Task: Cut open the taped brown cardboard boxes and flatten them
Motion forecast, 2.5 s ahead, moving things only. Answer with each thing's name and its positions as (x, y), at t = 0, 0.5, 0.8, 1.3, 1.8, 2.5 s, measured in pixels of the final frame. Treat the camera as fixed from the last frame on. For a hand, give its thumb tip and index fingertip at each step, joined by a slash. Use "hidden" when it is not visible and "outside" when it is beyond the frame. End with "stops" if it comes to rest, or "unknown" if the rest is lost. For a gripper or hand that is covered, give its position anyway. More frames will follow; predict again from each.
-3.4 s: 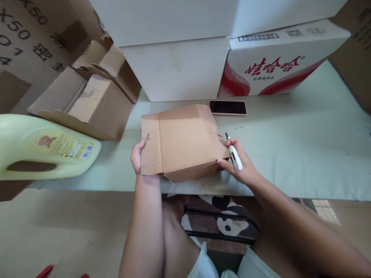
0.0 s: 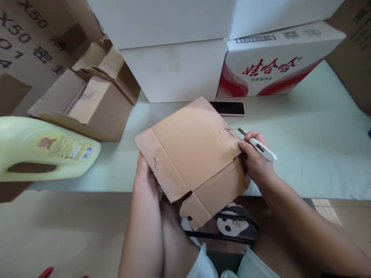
flattened brown cardboard box: (192, 157) (183, 157) (180, 155) (175, 142) (180, 148) (186, 136)
left hand: (154, 140)/(165, 140) (135, 148)/(153, 147) (130, 149)/(148, 141) (130, 142)/(144, 131) (133, 143)/(148, 134) (154, 139)/(154, 136)
right hand: (239, 143)/(246, 141) (235, 142)/(244, 140) (235, 143)/(245, 140) (239, 138)/(249, 136) (237, 138)/(245, 138) (244, 137)/(250, 138)

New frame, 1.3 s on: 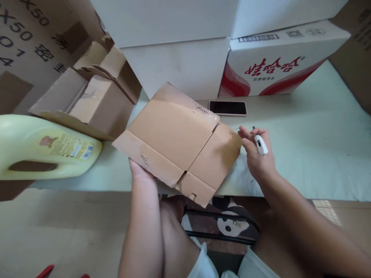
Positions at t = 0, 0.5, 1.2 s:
flattened brown cardboard box: (176, 142) (181, 148) (187, 136)
left hand: (131, 141)/(145, 130) (134, 143)/(149, 134) (155, 138)/(155, 135)

